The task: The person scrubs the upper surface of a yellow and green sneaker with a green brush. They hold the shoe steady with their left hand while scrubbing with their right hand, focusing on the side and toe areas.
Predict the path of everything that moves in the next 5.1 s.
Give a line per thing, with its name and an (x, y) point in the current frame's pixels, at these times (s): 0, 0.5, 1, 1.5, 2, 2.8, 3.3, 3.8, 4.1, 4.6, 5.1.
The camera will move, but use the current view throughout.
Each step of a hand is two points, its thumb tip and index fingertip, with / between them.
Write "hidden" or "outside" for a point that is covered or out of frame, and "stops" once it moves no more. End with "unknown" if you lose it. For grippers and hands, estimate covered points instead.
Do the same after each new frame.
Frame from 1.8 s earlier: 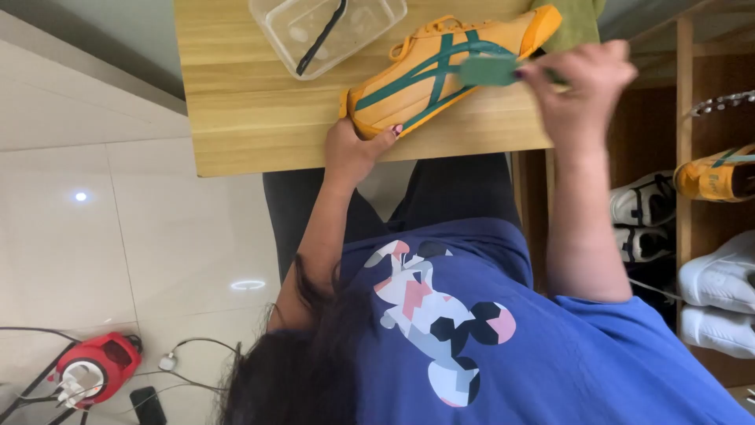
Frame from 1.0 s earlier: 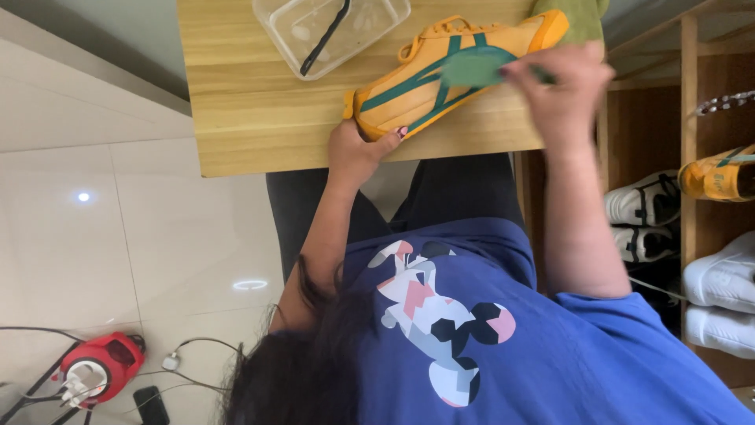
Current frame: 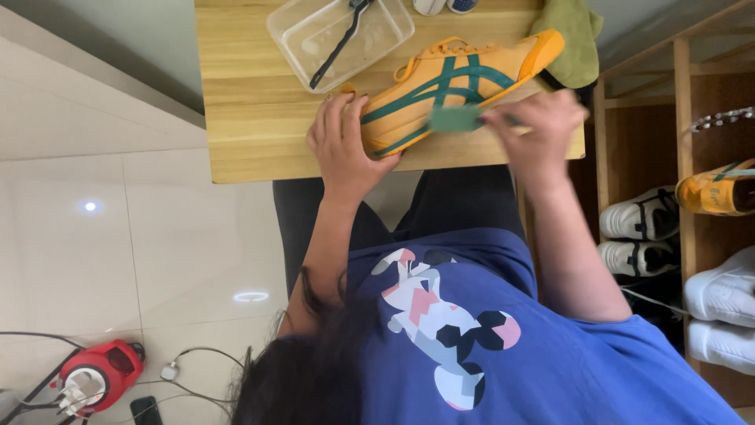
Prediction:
green scrubbing brush: (475, 118) (492, 91) (527, 73) (513, 80) (462, 121) (534, 74) (494, 98) (511, 84) (494, 95) (454, 117) (469, 105)
left hand: (400, 152)/(366, 98) (400, 147)/(377, 100) (407, 152)/(378, 101) (407, 152)/(386, 99) (399, 152)/(387, 101) (400, 150)/(387, 105) (394, 145)/(389, 101) (399, 147)/(384, 102) (400, 142)/(374, 100) (404, 146)/(376, 112) (400, 147)/(385, 122)
right hand: (482, 112)/(494, 115) (501, 85)/(509, 89) (533, 65)/(548, 66) (515, 72)/(528, 76) (468, 113)/(480, 116) (541, 66)/(550, 71) (501, 92)/(509, 92) (517, 80)/(529, 84) (498, 92)/(510, 92) (457, 109)/(474, 110) (469, 93)/(479, 104)

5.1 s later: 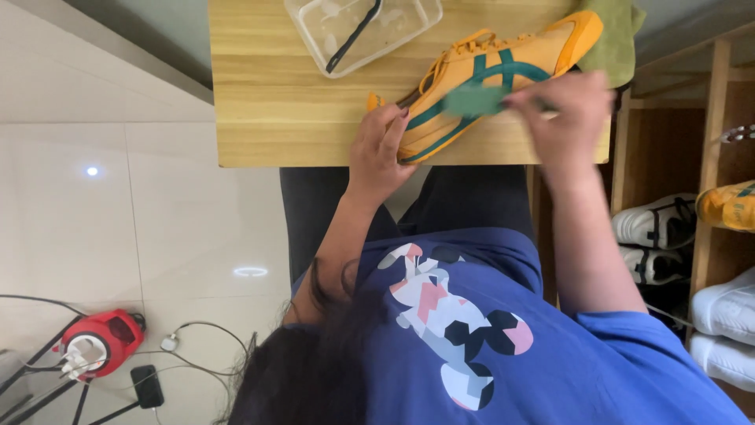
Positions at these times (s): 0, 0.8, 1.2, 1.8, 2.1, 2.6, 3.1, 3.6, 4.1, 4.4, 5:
yellow sneaker with green stripes: (483, 81) (486, 85) (489, 90) (486, 87) (484, 86) (484, 82) (479, 86) (486, 88) (485, 90) (486, 93) (489, 95)
green scrubbing brush: (497, 102) (567, 71) (564, 81) (553, 88) (528, 92) (487, 104) (527, 79) (497, 96) (492, 97) (520, 85) (568, 87)
right hand: (497, 88)/(508, 101) (574, 63)/(596, 65) (571, 76)/(591, 77) (559, 84)/(578, 88) (534, 89)/(550, 89) (487, 96)/(498, 99) (529, 68)/(555, 77) (500, 88)/(518, 98) (496, 93)/(520, 95) (527, 81)/(541, 88) (580, 82)/(599, 88)

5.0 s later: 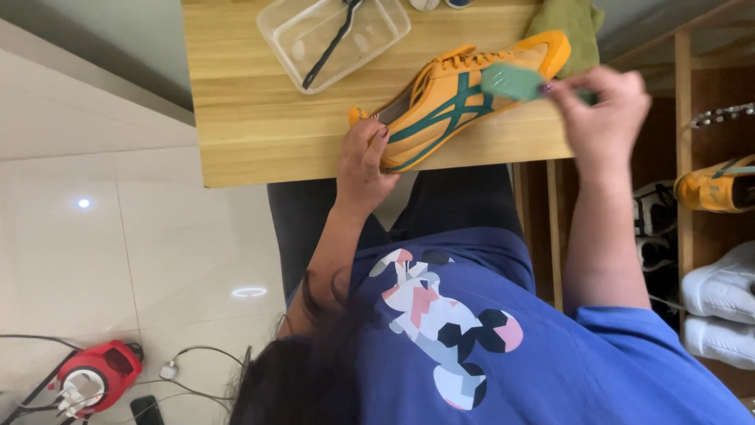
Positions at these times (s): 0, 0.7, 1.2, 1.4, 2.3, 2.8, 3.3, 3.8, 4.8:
green scrubbing brush: (534, 86) (558, 72) (491, 101) (491, 111) (544, 81) (545, 77) (503, 95) (508, 93) (504, 81)
right hand: (545, 81)/(563, 85) (565, 67)/(581, 74) (494, 97)/(508, 98) (511, 92)/(524, 98) (548, 75)/(563, 79) (550, 72)/(564, 75) (510, 93)/(521, 92) (518, 85)/(522, 89) (509, 74)/(522, 78)

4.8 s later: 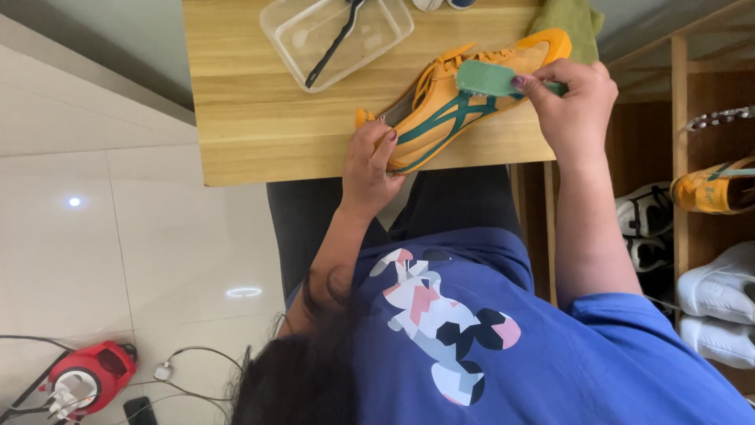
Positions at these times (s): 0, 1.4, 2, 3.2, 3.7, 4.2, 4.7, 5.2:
green scrubbing brush: (510, 83) (508, 96) (485, 84) (407, 5) (420, 16) (420, 16) (450, 47) (460, 126)
right hand: (514, 76)/(527, 81) (510, 94)/(517, 99) (507, 82)/(502, 84) outside (448, 2)/(424, 5) (450, 2)/(425, 6) (460, 40)/(467, 33) (472, 118)/(473, 113)

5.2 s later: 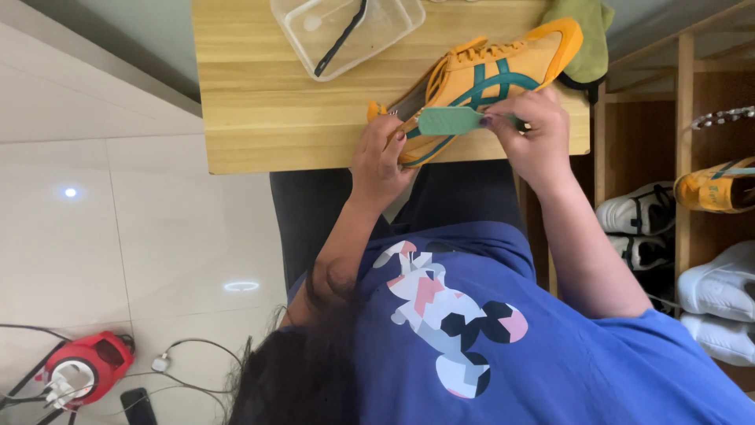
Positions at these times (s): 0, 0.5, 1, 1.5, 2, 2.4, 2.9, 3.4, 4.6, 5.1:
green scrubbing brush: (472, 120) (504, 102) (496, 109) (564, 79) (526, 91) (523, 87) (529, 75) (578, 65) (536, 89) (484, 130)
right hand: (483, 114)/(486, 108) (522, 96)/(515, 100) (515, 100)/(507, 107) (584, 76)/(580, 81) (550, 96)/(540, 94) (547, 84)/(535, 84) (558, 79)/(541, 80) (599, 66)/(595, 72) (543, 84)/(555, 84) (490, 122)/(504, 125)

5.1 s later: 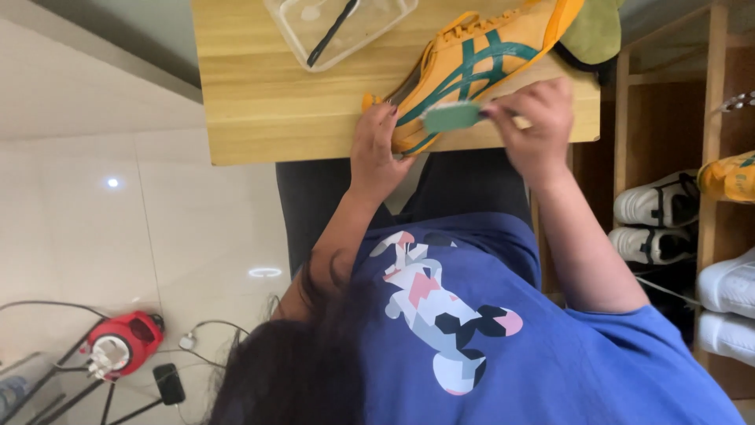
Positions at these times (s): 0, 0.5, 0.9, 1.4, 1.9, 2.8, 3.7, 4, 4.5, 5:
green scrubbing brush: (473, 114) (456, 120) (456, 119) (474, 97) (535, 53) (540, 60) (518, 75) (530, 69) (523, 70) (552, 48)
right hand: (479, 106)/(494, 109) (460, 110)/(470, 114) (465, 109)/(469, 110) (478, 91)/(489, 93) (545, 39)/(563, 46) (552, 52)/(561, 67) (524, 68)/(541, 73) (538, 56)/(549, 71) (532, 65)/(546, 72) (562, 37)/(569, 48)

